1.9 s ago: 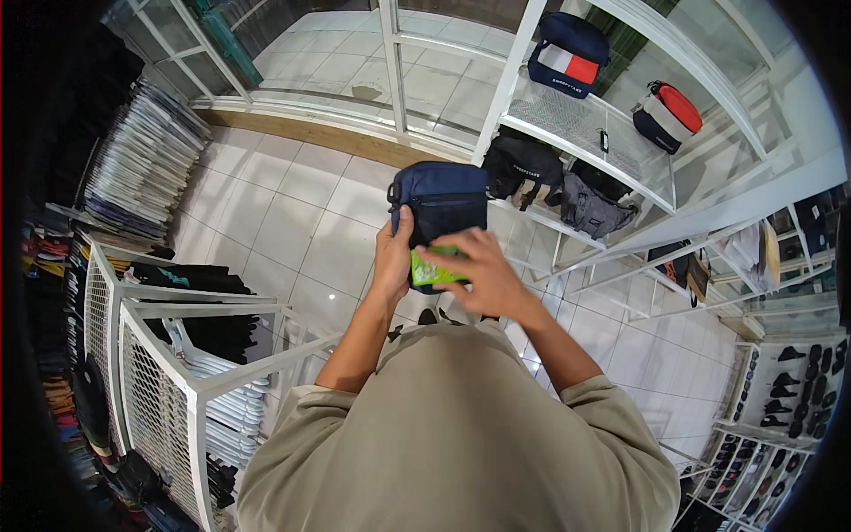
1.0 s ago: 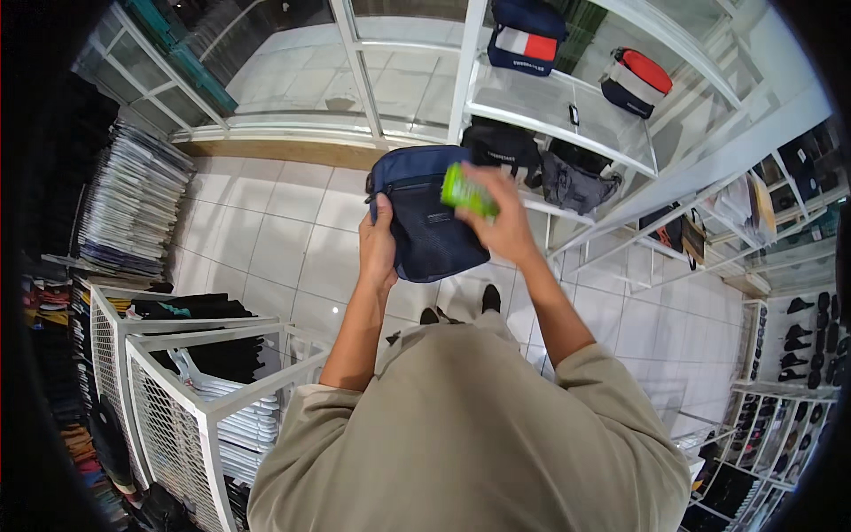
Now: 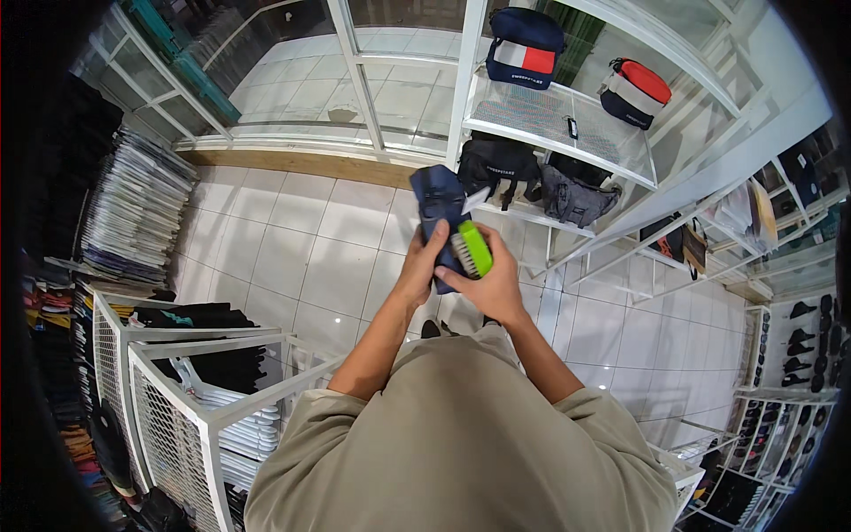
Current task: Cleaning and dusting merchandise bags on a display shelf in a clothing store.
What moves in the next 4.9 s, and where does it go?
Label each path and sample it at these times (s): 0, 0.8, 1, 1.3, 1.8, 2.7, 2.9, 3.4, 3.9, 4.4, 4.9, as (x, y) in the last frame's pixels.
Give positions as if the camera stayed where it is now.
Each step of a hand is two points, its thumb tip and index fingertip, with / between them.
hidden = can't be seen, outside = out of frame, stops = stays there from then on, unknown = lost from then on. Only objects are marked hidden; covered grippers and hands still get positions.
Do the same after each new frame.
navy blue shoulder bag: (441, 219) (463, 276) (457, 270) (454, 257) (414, 227) (424, 227) (437, 260) (413, 228) (429, 242) (422, 257) (429, 255)
green cleaning brush: (471, 249) (474, 196) (484, 203) (484, 213) (465, 267) (412, 272) (440, 204) (414, 286) (478, 223) (423, 223) (453, 211)
left hand: (443, 222)/(438, 213) (443, 251)/(456, 258) (428, 249)/(444, 255) (419, 239)/(434, 243) (374, 215)/(402, 213) (394, 229)/(414, 230) (405, 229)/(423, 231) (380, 221)/(399, 221) (389, 226)/(407, 222) (398, 235)/(412, 230) (391, 236)/(407, 233)
right hand: (449, 264)/(471, 227) (468, 214)/(476, 169) (478, 225)/(480, 182) (478, 237)/(483, 192) (461, 277)/(466, 233) (422, 275)/(411, 231) (429, 240)/(428, 195) (426, 286)/(418, 247) (457, 245)/(477, 203) (424, 246)/(420, 203) (447, 239)/(453, 195)

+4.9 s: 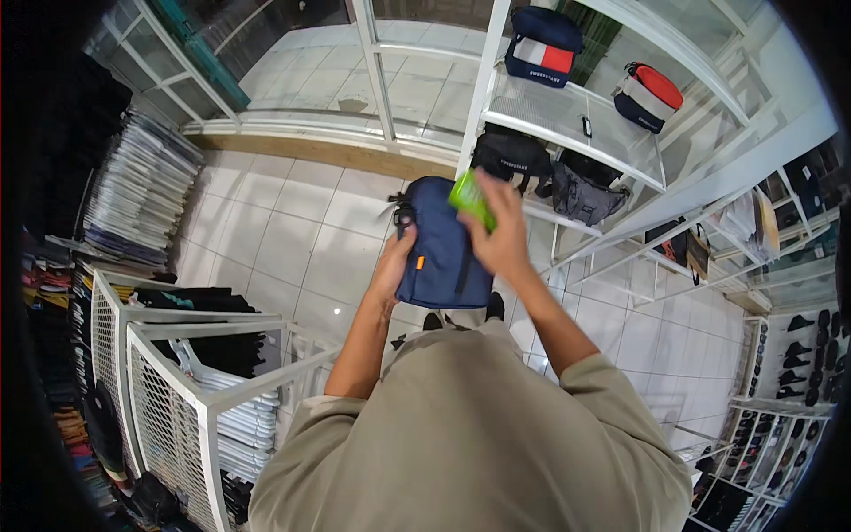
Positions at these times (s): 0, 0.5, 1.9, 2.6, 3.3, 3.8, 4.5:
navy blue shoulder bag: (443, 243) (421, 216) (419, 216) (431, 216) (513, 160) (570, 117) (535, 81)
green cleaning brush: (472, 199) (450, 270) (432, 273) (445, 263) (562, 180) (636, 109) (590, 58)
left hand: (407, 221)/(421, 220) (382, 203)/(406, 202) (385, 206)/(405, 208) (385, 209)/(407, 205) (494, 208)/(508, 170) (561, 172)/(533, 103) (535, 106)/(493, 72)
right hand: (465, 227)/(473, 183) (450, 276)/(456, 232) (437, 283)/(432, 244) (456, 271)/(456, 243) (517, 177)/(545, 168) (608, 119)/(624, 100) (571, 73)/(579, 52)

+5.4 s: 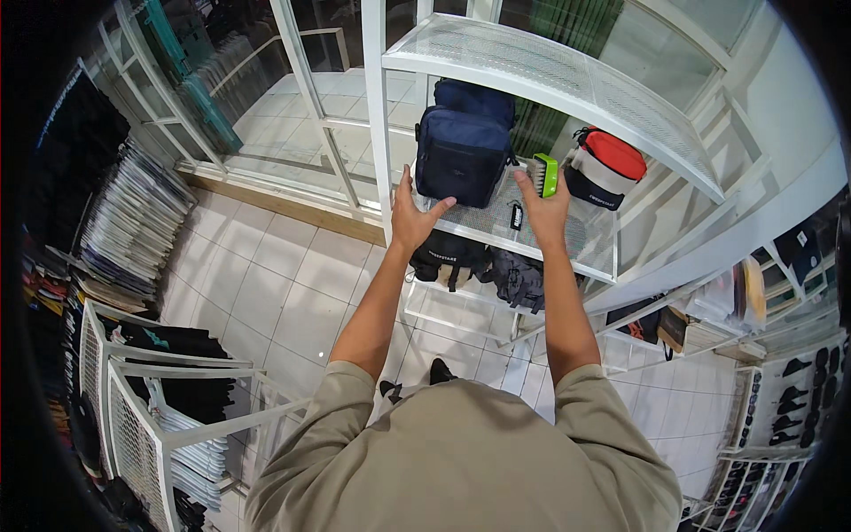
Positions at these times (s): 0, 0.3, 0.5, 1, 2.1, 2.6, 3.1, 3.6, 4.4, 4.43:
green cleaning brush: (543, 176) (526, 181) (504, 189) (495, 205) (542, 226) (518, 193) (530, 213) (536, 222) stops
left hand: (453, 201)/(404, 167) (452, 195)/(412, 166) (445, 186)/(415, 159) (434, 207)/(409, 178) (449, 219)/(430, 195) (478, 244)/(471, 218) (475, 247)/(470, 226) (383, 278)/(372, 261) (170, 480)/(163, 477) (170, 487)/(163, 484)
right hand: (516, 174)/(533, 165) (499, 182)/(518, 176) (478, 192)/(503, 182) (469, 211)/(494, 193) (520, 226)/(558, 211) (509, 206)/(531, 185) (517, 226)/(548, 206) (435, 261)/(455, 226) (154, 443)/(162, 440) (150, 452)/(158, 448)

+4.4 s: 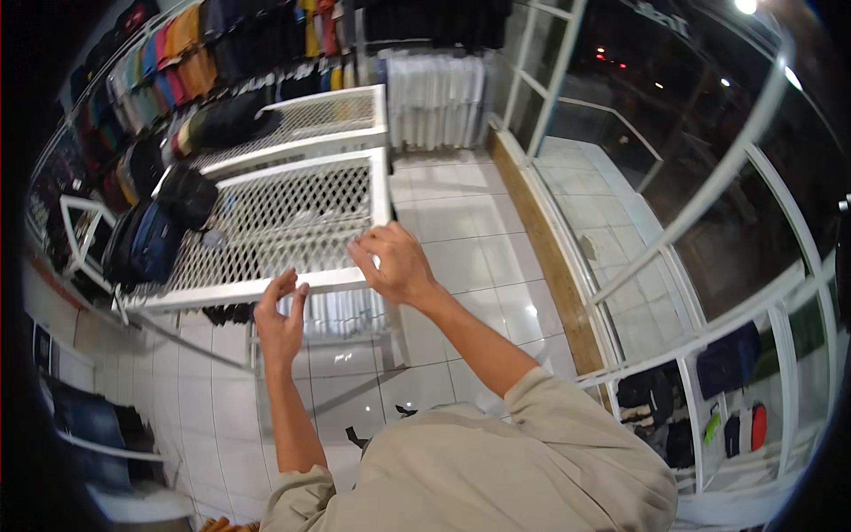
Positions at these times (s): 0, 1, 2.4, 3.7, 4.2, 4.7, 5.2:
green cleaning brush: (711, 427) (711, 427) (711, 427) (711, 427) (706, 426) (715, 461) (702, 527)
black shoulder bag: (186, 196) (188, 194) (492, 394) (698, 442) (699, 409) (711, 434) (706, 503)
left hand: (303, 288)/(293, 273) (206, 224)/(178, 226) (456, 424)/(476, 321) (660, 452)/(672, 429) (669, 420)/(667, 402) (663, 441)/(672, 420) (664, 494)/(699, 466)
right hand: (356, 253)/(363, 260) (205, 165)/(212, 169) (517, 432)/(551, 428) (673, 475)/(677, 479) (692, 426)/(708, 425) (700, 455)/(715, 453) (679, 520)/(704, 514)

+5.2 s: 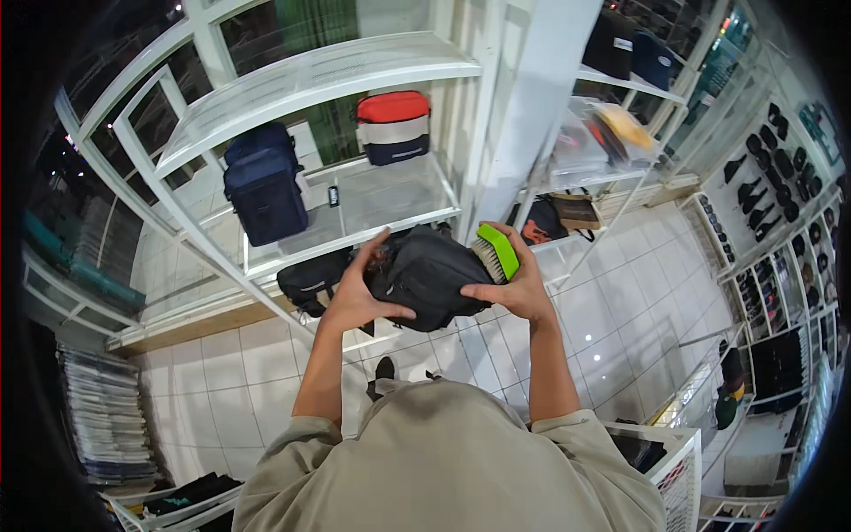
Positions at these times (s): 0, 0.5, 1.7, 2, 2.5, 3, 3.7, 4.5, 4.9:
green cleaning brush: (495, 253) (547, 268) (475, 284) (498, 255) (496, 285) (490, 280) (466, 273) (491, 265) (495, 281)
black shoulder bag: (429, 279) (461, 253) (415, 270) (432, 301) (420, 291) (391, 252) (418, 267) (427, 284) (421, 281)
left hand: (414, 314)/(393, 242) (406, 250)/(427, 237) (387, 268)/(401, 262) (412, 298)/(393, 261) (407, 294)/(392, 264) (355, 256)/(366, 244) (379, 266)/(397, 260) (405, 279)/(418, 276) (402, 276)/(394, 263)
right hand: (463, 298)/(481, 227) (500, 275)/(543, 237) (469, 293)/(476, 247) (496, 266)/(502, 224) (485, 300)/(495, 259) (472, 288)/(477, 258) (452, 282)/(473, 251) (484, 267)/(490, 238) (491, 289)/(496, 255)

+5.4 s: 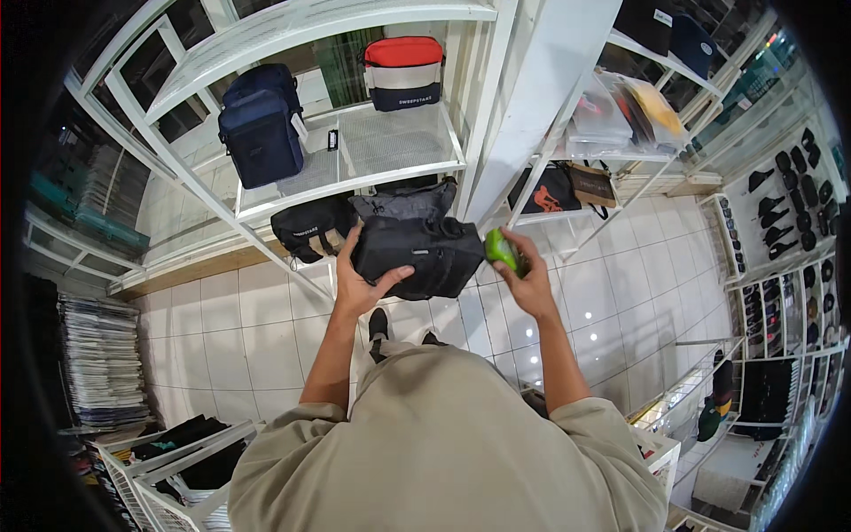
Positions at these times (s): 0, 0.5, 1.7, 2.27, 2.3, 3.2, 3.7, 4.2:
green cleaning brush: (503, 250) (505, 213) (474, 223) (416, 238) (409, 235) (314, 255) (304, 222) (296, 271)
black shoulder bag: (418, 258) (423, 242) (406, 266) (339, 243) (334, 243) (313, 291) (279, 282) (275, 294)
left hand: (413, 272)/(382, 228) (400, 237)/(384, 215) (379, 252)/(374, 238) (305, 257)/(319, 241) (303, 259)/(317, 243) (321, 324)/(288, 256) (293, 304)/(255, 269) (290, 305)/(256, 272)
right hand: (494, 258)/(500, 225) (503, 217)/(511, 196) (462, 221)/(468, 211) (388, 244)/(404, 224) (377, 248)/(397, 221) (328, 295)/(293, 231) (303, 257)/(281, 203) (315, 289)/(280, 241)

